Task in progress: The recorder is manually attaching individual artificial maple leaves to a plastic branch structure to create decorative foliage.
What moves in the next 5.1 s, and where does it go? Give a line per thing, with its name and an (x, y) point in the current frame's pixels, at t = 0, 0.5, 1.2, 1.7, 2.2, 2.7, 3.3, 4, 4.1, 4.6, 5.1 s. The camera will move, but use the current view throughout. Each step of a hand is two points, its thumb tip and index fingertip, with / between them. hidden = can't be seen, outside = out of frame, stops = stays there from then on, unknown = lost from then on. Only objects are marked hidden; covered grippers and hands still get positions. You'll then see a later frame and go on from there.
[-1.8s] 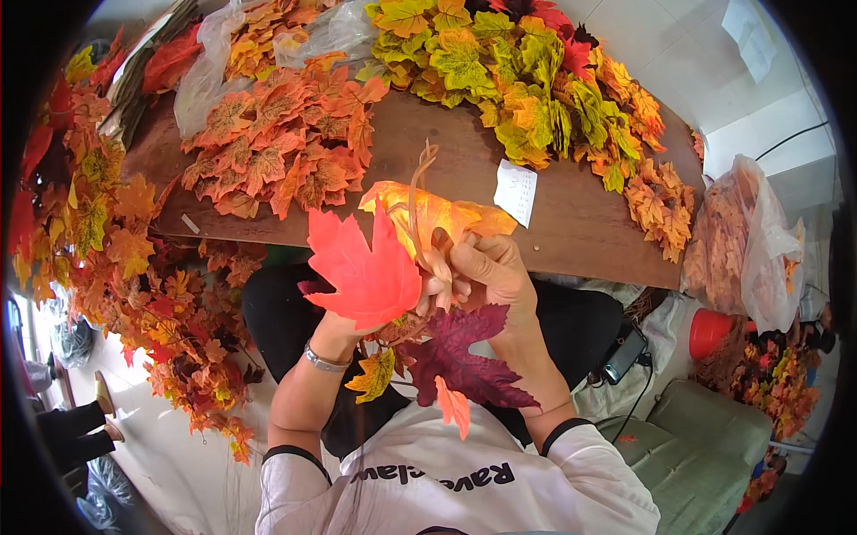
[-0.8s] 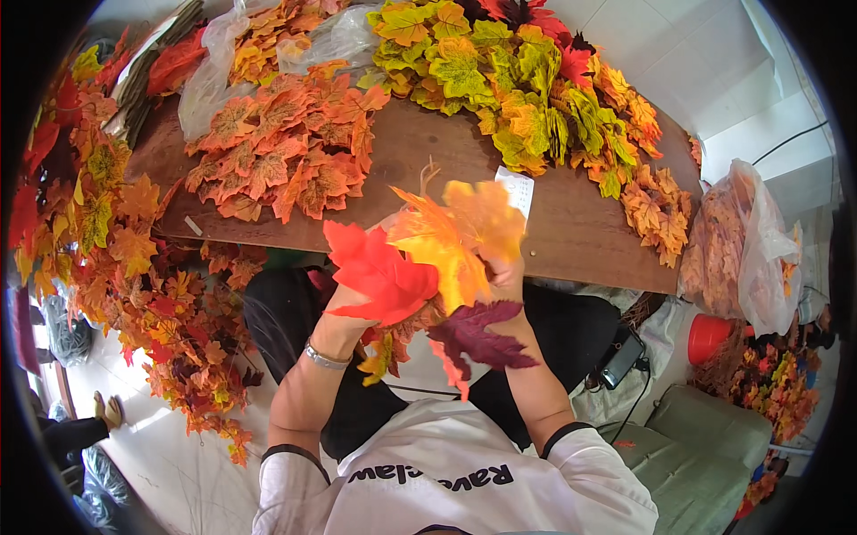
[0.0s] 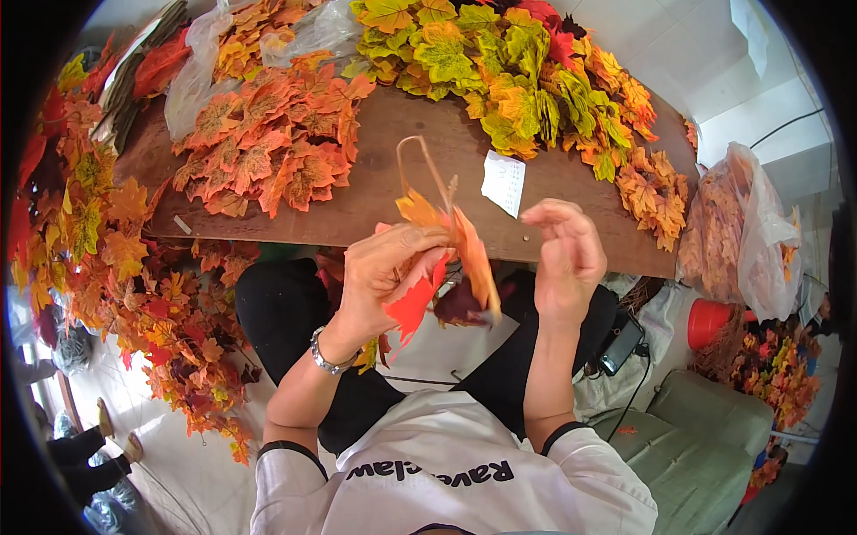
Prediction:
brown plastic branch with maple leaves: (439, 254) (451, 274) (449, 278) (439, 279) (476, 325) (438, 364) (445, 336) (435, 328) (436, 328) (413, 281) (424, 285)
coral dark-veined leaf sprig: hidden hidden hidden hidden hidden hidden hidden (358, 105) (381, 101) (416, 163) (429, 163)
left hand: (446, 259)/(449, 240) (450, 269)/(458, 243) (442, 247)/(466, 246) (436, 255)/(433, 243) (473, 308)/(474, 304) (469, 388)/(477, 380) (465, 337)/(469, 323) (464, 332)/(461, 324) (463, 334)/(461, 322) (428, 236)/(430, 225) (434, 240)/(437, 225)
right hand: (546, 241)/(547, 212) (479, 241)/(483, 234) (478, 239)/(477, 234) (446, 274)/(439, 269) (500, 359)/(483, 359) (431, 314)/(395, 318) (474, 320)/(468, 321) (375, 93)/(380, 99) (406, 89)/(405, 92) (453, 207)/(438, 212) (469, 215)/(449, 214)

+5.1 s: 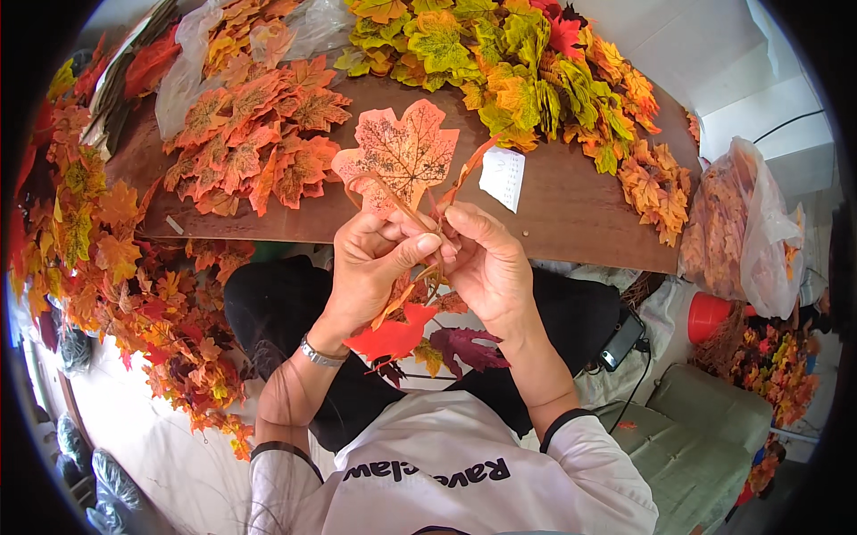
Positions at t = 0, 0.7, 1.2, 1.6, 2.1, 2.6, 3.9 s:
coral dark-veined leaf sprig: (422, 158) (425, 157) (429, 157) (427, 158) (429, 156) (430, 156) (434, 197)
right hand: (465, 213)/(444, 212) (463, 213)/(441, 214) (464, 216)/(442, 217) (463, 215)/(441, 216) (466, 214)/(442, 217) (462, 224)/(441, 221) (455, 243)/(452, 242)

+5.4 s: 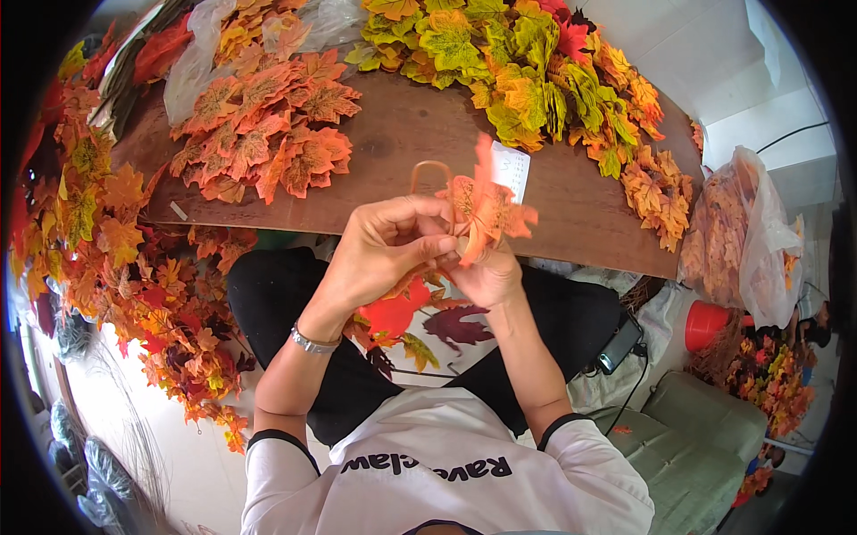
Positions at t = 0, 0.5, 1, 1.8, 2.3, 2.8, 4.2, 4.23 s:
brown plastic branch with maple leaves: (428, 274) (430, 275) (459, 278) (469, 243) (462, 235) (455, 266) (447, 257) (448, 258)
coral dark-veined leaf sprig: (482, 211) (473, 252) (473, 252) (485, 242) (500, 194) (455, 270) (489, 212) (489, 215)
yellow red-tipped leaf sprig: hidden hidden hidden (630, 51) (672, 86) (482, 134) (454, 255) (452, 260)
left hand: (449, 244)/(455, 220) (443, 238)/(450, 224) (456, 244)/(446, 242) (459, 239)/(457, 233) (469, 198)/(466, 198) (467, 216)/(462, 210) (414, 236)/(417, 218) (420, 232)/(425, 216)
right hand: (468, 245)/(445, 206) (471, 249)/(432, 222) (641, 117)/(633, 116) (647, 66)/(646, 65) (648, 133)/(635, 114) (495, 195)/(481, 192) (452, 275)/(459, 255) (449, 282)/(458, 260)

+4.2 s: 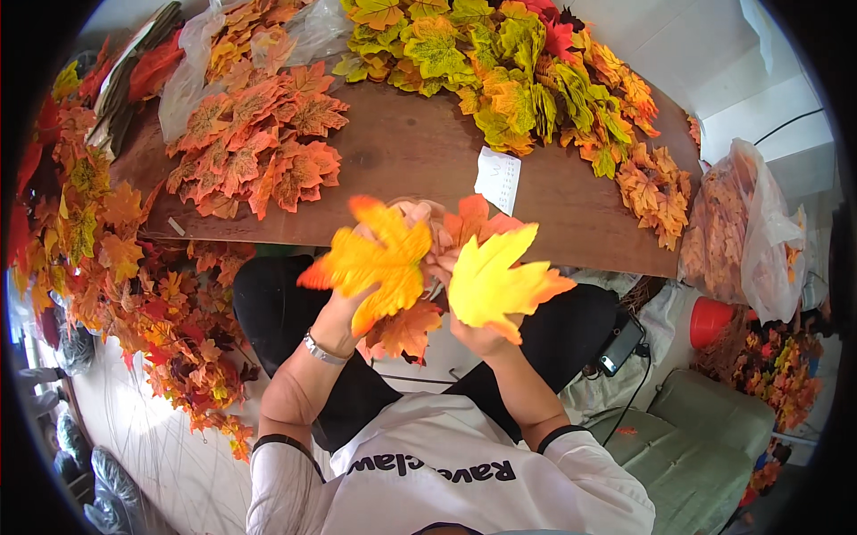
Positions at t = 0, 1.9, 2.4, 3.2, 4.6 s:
coral dark-veined leaf sprig: (475, 223) (462, 259) (473, 250) (445, 295) (442, 303)
yellow red-tipped leaf sprig: (439, 270) (427, 312) (451, 307) (436, 334) (433, 345)
orange leaf sprig: hidden (666, 180) (665, 173) (444, 185) (506, 240)
left hand: (406, 243)/(411, 227) (442, 240)/(441, 225) (453, 254)/(461, 222) (452, 259)/(429, 238) (423, 230)/(451, 208)
right hand: (438, 291)/(445, 269) (680, 169)/(678, 174) (657, 187)/(651, 180) (471, 232)/(451, 228) (495, 271)/(460, 254)

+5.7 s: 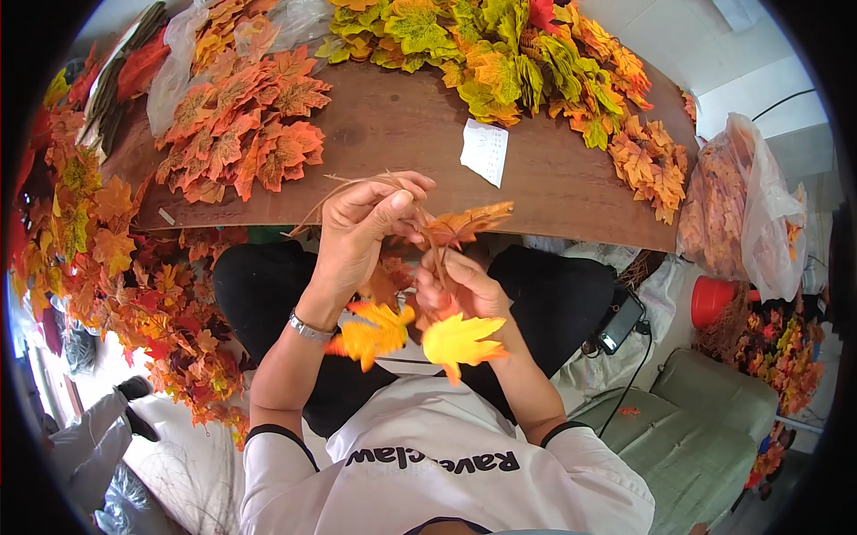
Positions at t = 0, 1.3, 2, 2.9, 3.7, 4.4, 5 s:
brown plastic branch with maple leaves: (428, 247) (396, 241) (411, 242) (409, 222) (427, 234) (437, 238) (421, 239)
coral dark-veined leaf sprig: (435, 308) (405, 264) (407, 275) hidden hidden hidden hidden
yellow red-tipped leaf sprig: (418, 337) (399, 305) (403, 312) (400, 276) (419, 287) (430, 297) (414, 304)
orange leaf sprig: (462, 225) (445, 243) (445, 253) (443, 242) (455, 251) (467, 259) (457, 261)
red and purple leaf sprig: hidden hidden hidden (556, 2) (601, 53) (567, 147) (637, 160)
left hand: (404, 194)/(418, 199) (377, 178)/(386, 154) (412, 203)/(410, 186) (410, 204)/(407, 200) (420, 211)/(414, 201) (432, 212)/(429, 201) (430, 211)/(427, 200)
right hand: (454, 257)/(433, 265) (469, 230)/(465, 225) (472, 233)/(465, 232) outside (621, 43)/(616, 50) (616, 184)/(618, 177) (621, 172)/(618, 171)

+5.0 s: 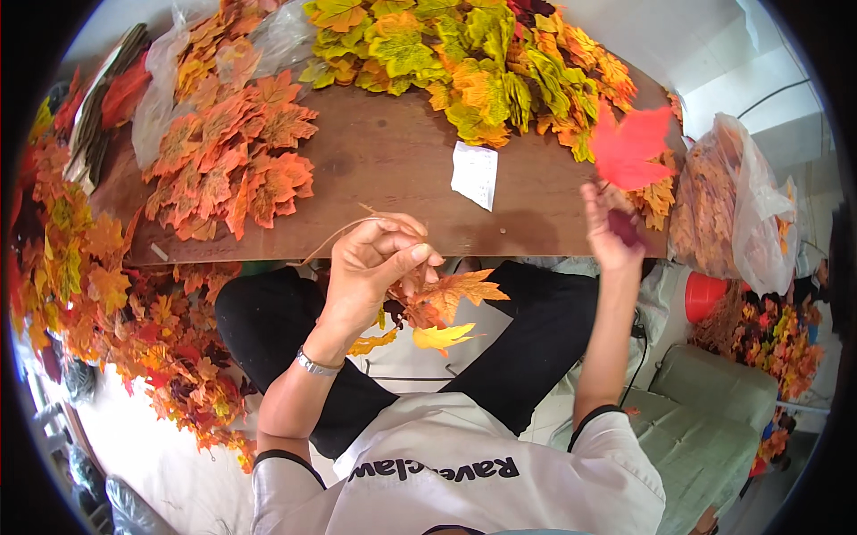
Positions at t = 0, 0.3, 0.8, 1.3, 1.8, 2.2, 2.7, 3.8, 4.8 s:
brown plastic branch with maple leaves: (415, 274) (401, 278) (406, 281) (403, 283) (402, 280) (401, 279) (397, 273) (380, 295) (371, 344)
yellow red-tipped leaf sprig: (412, 338) (402, 342) (394, 352) (390, 352) (388, 350) (390, 355) (399, 339) (401, 351) (392, 372)
orange leaf sprig: (453, 294) (420, 297) (432, 316) (427, 326) (422, 328) (423, 329) (430, 310) (382, 330) hidden
red and purple leaf sprig: (627, 174) (423, 208) (459, 172) (433, 163) (445, 169) (444, 188) (427, 176) (425, 241) (422, 262)
coral dark-veined leaf sprig: hidden hidden hidden hidden hidden hidden hidden (278, 174) (363, 117)
left hand: (422, 247)/(419, 234) (402, 248)/(399, 226) (406, 256)/(405, 243) (402, 260)/(402, 245) (403, 250)/(399, 234) (404, 257)/(399, 240) (371, 232)/(390, 211) (418, 291)/(420, 280) (427, 336)/(430, 332)
right hand: (610, 187)/(608, 186) (443, 247)/(445, 238) (438, 223)/(421, 225) (428, 220)/(407, 232) (426, 226)/(411, 230) (421, 247)/(410, 250) (418, 232)/(403, 236) (291, 162)/(309, 150) (390, 118)/(385, 112)

